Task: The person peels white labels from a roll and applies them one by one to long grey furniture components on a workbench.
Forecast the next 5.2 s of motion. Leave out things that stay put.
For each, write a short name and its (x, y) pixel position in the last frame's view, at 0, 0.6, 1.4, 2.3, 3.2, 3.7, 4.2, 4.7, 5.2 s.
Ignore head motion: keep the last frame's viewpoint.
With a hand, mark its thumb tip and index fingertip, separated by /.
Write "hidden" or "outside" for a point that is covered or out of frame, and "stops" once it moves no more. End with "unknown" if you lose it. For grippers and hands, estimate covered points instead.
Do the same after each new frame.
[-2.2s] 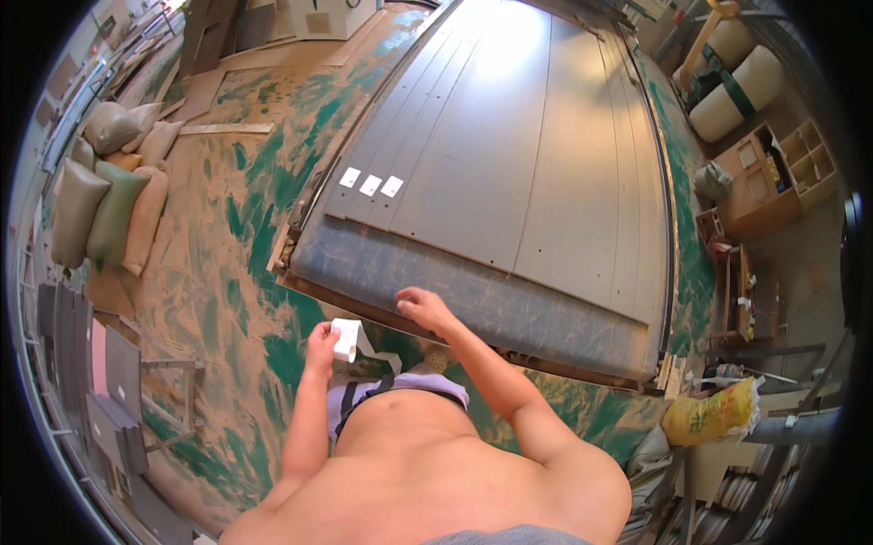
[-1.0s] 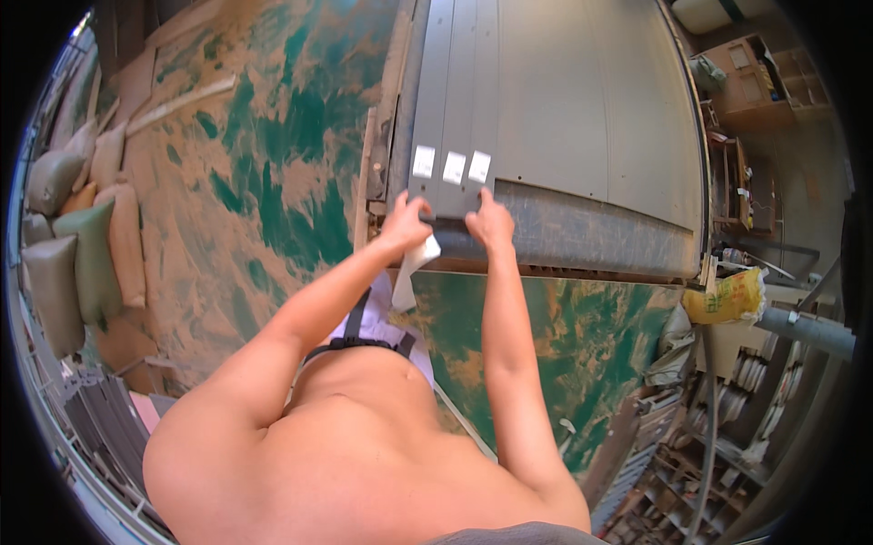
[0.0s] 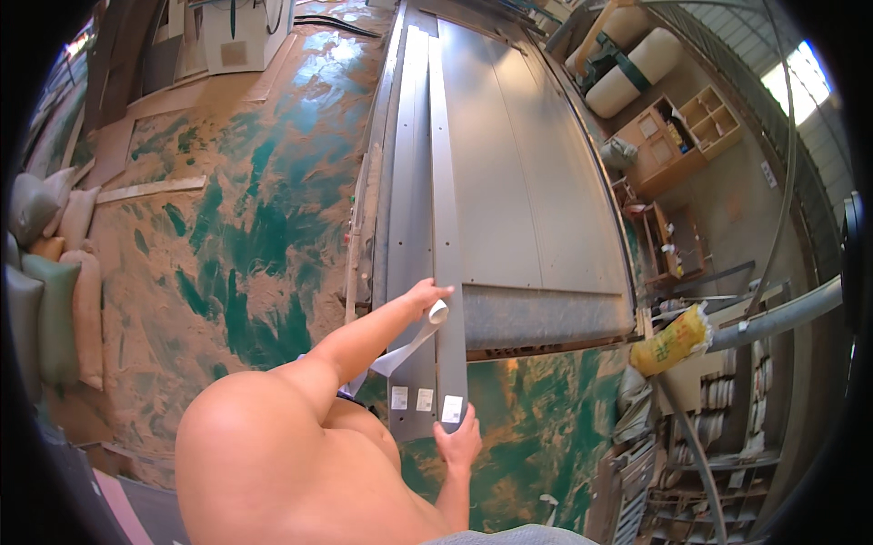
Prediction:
white label roll: (438, 312) (401, 302) (431, 304) (399, 303) (373, 261) (397, 337) (489, 455) (573, 522) outside
bundle of long grey strips: (428, 234) (412, 213) (429, 236) (411, 223) (418, 232) (444, 460) (509, 534) (567, 544) outside
left hand: (453, 292)/(447, 291) (416, 281)/(411, 278) (438, 275)/(420, 266) (409, 281)/(388, 255) (390, 235)/(378, 225) (431, 316)/(424, 315) (527, 437)/(524, 428) (599, 510)/(593, 509) outside
right hand: (438, 424)/(471, 404) (403, 409)/(437, 389) (446, 425)/(458, 426) (398, 399)/(433, 379) (411, 479)/(443, 461) outside outside outside outside

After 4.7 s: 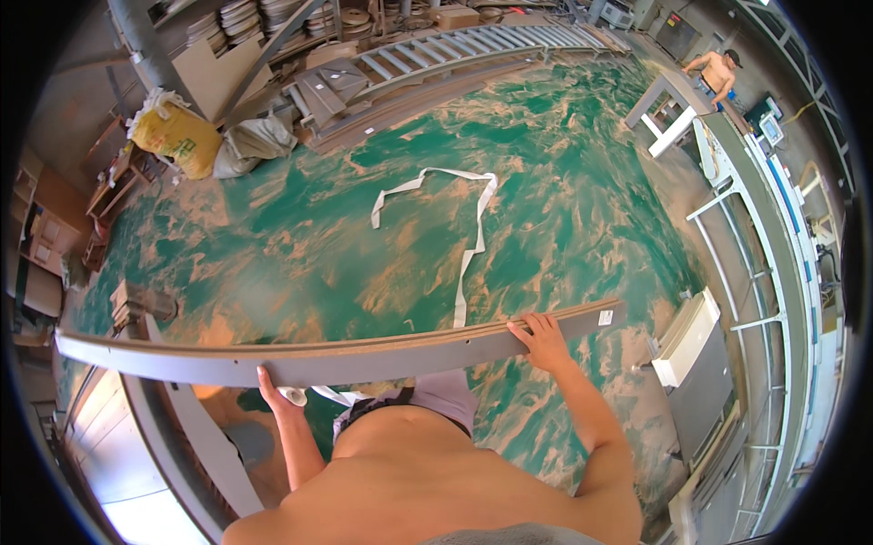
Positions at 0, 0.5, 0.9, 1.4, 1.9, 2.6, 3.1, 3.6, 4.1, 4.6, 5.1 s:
white label roll: (293, 396) (388, 205) (414, 144) (452, 87) (464, 67) (449, 91) (521, 121) (545, 106) (573, 109) (535, 135) (456, 166)
bundle of long grey strips: (341, 361) (421, 221) (447, 162) (464, 95) (467, 69) (450, 93) (452, 103) (422, 105) stops
left hand: (257, 370)/(269, 357) (368, 174)/(374, 179) (399, 126)/(405, 130) (437, 76)/(443, 80) (448, 62)/(449, 68) (435, 85)/(436, 96) (518, 117)/(517, 124) (542, 109)/(543, 113) (568, 109)/(571, 116) (530, 137)/(532, 143) (456, 171)/(457, 175)
right hand: (527, 351)/(511, 324) (588, 195)/(572, 169) (567, 115)/(555, 97) (557, 54)/(544, 42) (537, 37)/(522, 32) (500, 56)/(487, 51) (489, 80)/(479, 76) (486, 82)/(481, 77) (489, 65)/(484, 66) (467, 67)/(462, 70) (384, 106)/(378, 109)

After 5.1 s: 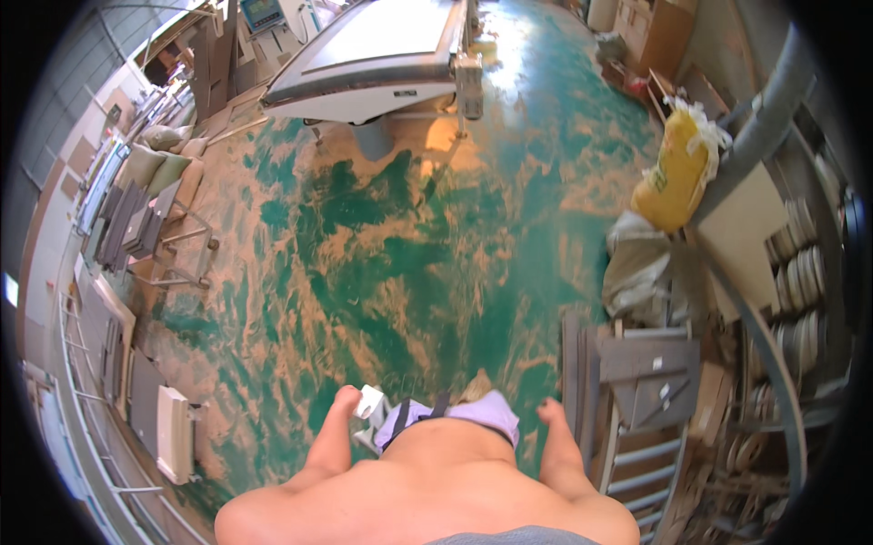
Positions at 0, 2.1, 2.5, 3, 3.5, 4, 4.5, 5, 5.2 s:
white label roll: (370, 402) (543, 31) (523, 31) (517, 10) outside outside stops
left hand: (360, 394)/(360, 393) (542, 30)/(542, 31) (521, 24)/(522, 25) (517, 8)/(519, 9) outside outside stops
right hand: (536, 409)/(544, 402) (566, 17)/(561, 18) (529, 24)/(532, 31) (519, 7)/(519, 9) outside outside outside stops

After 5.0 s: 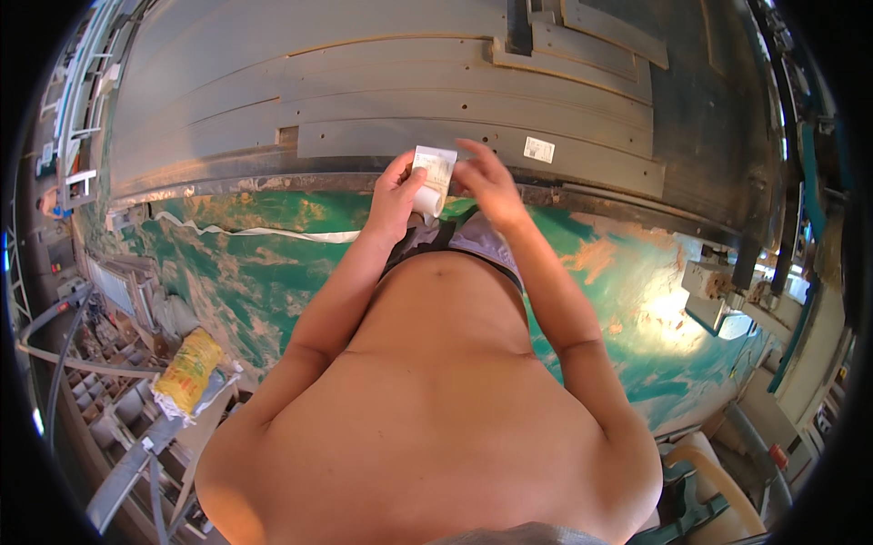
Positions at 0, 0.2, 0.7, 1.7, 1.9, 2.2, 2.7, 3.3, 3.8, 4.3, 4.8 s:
white label roll: (431, 185) (413, 186) (392, 200) (404, 176) (407, 175) (451, 201) (580, 185) (606, 189) (618, 184) (612, 186) (645, 153)
small grey panel: hidden hidden hidden hidden hidden (774, 180) (774, 180) (776, 179) (727, 157) stops
white label: hidden hidden (520, 90) (537, 117) stops
white label: hidden hidden hidden hidden hidden hidden (776, 209) (763, 187) (779, 192) (758, 181) (727, 165)
left hand: (424, 173)/(428, 158) (408, 180)/(412, 171) (385, 188)/(392, 180) (400, 172)/(405, 163) (401, 170)/(409, 163) (466, 179)/(478, 178) (579, 175)/(584, 172) (603, 175)/(604, 171) (616, 174)/(620, 171) (610, 173)/(610, 169) (643, 143)/(638, 125)
right hand: (459, 171)/(456, 154) (429, 149)/(433, 130) (527, 88)/(520, 88) (422, 139)/(422, 130) (424, 165)/(428, 155) (489, 183)/(491, 179) (765, 214)/(766, 214) (753, 190)/(759, 193) (770, 200)/(764, 195) (748, 190)/(748, 187) (760, 190)/(759, 187)

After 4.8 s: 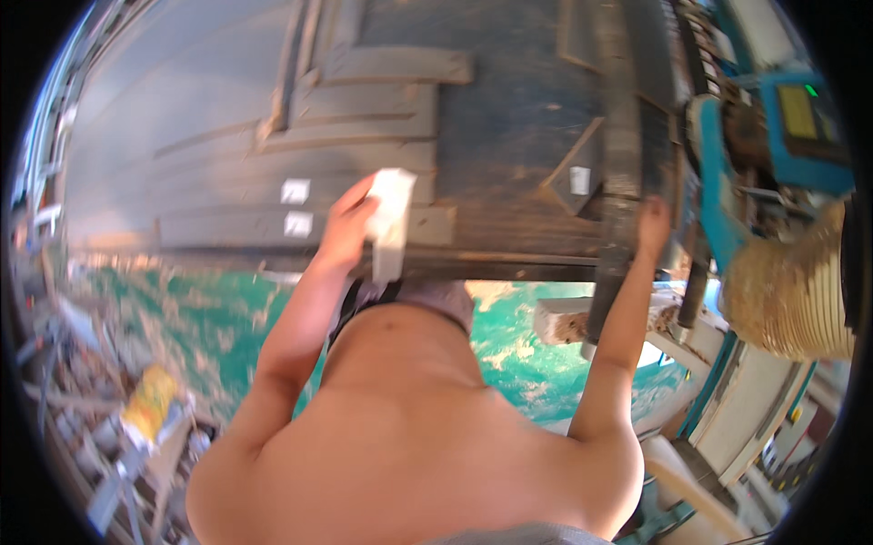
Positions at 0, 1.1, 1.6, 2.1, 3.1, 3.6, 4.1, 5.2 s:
white label roll: (389, 208) (275, 271) (289, 267) (292, 278) (299, 263) (282, 272) (297, 241) (305, 206)
white label: hidden hidden (310, 174) (384, 154) (392, 157) stops
white label: hidden hidden hidden hidden (308, 125) (361, 102) (368, 102) (368, 102)
left hand: (378, 200)/(383, 176) (268, 264)/(273, 268) (282, 262)/(284, 250) (284, 271)/(286, 261) (289, 268)/(291, 253) (273, 271)/(273, 256) (292, 236)/(295, 228) (299, 202)/(299, 184)
right hand: (648, 200)/(650, 195) (274, 249)/(275, 241) (315, 175)/(317, 175) (380, 161)/(390, 154) (315, 124)/(315, 125) (363, 113)/(370, 101) (302, 201)/(304, 186) (335, 176)/(334, 156)

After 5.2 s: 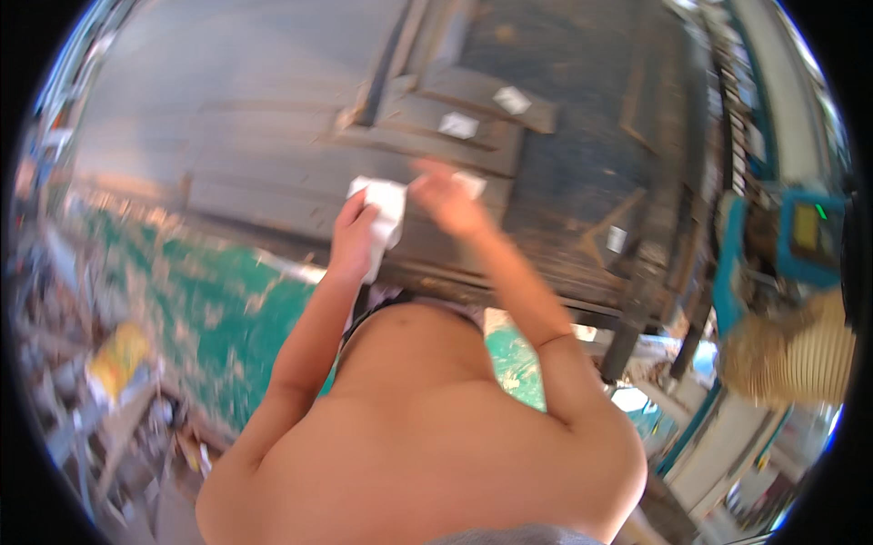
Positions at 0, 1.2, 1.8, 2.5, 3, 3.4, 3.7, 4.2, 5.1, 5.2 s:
white label roll: (379, 211) (418, 237) (393, 231) (337, 303) (253, 318) (252, 325) (236, 302) (206, 307) (140, 299) (132, 287)
small grey panel: (614, 233) (607, 218) (592, 220) (592, 220) (592, 220) (592, 220) (592, 220) (592, 220) hidden hidden
white label: hidden hidden hidden hidden (241, 293) (255, 281) (250, 256) (198, 226) (167, 145) (177, 129)
left hand: (375, 206)/(377, 187) (412, 225)/(418, 211) (388, 233)/(395, 223) (332, 295)/(334, 287) (247, 312)/(249, 299) (245, 323)/(245, 310) (228, 298)/(230, 285) (199, 304)/(199, 293) (134, 299)/(135, 291) (127, 286)/(128, 279)
right hand: (420, 190)/(420, 170) (593, 218)/(620, 222) (436, 183)/(404, 179) (337, 275)/(338, 267) (247, 294)/(252, 289) (255, 284)/(266, 278) (252, 259)/(263, 256) (199, 226)/(209, 222) (168, 146)/(169, 148) (177, 129)/(179, 126)

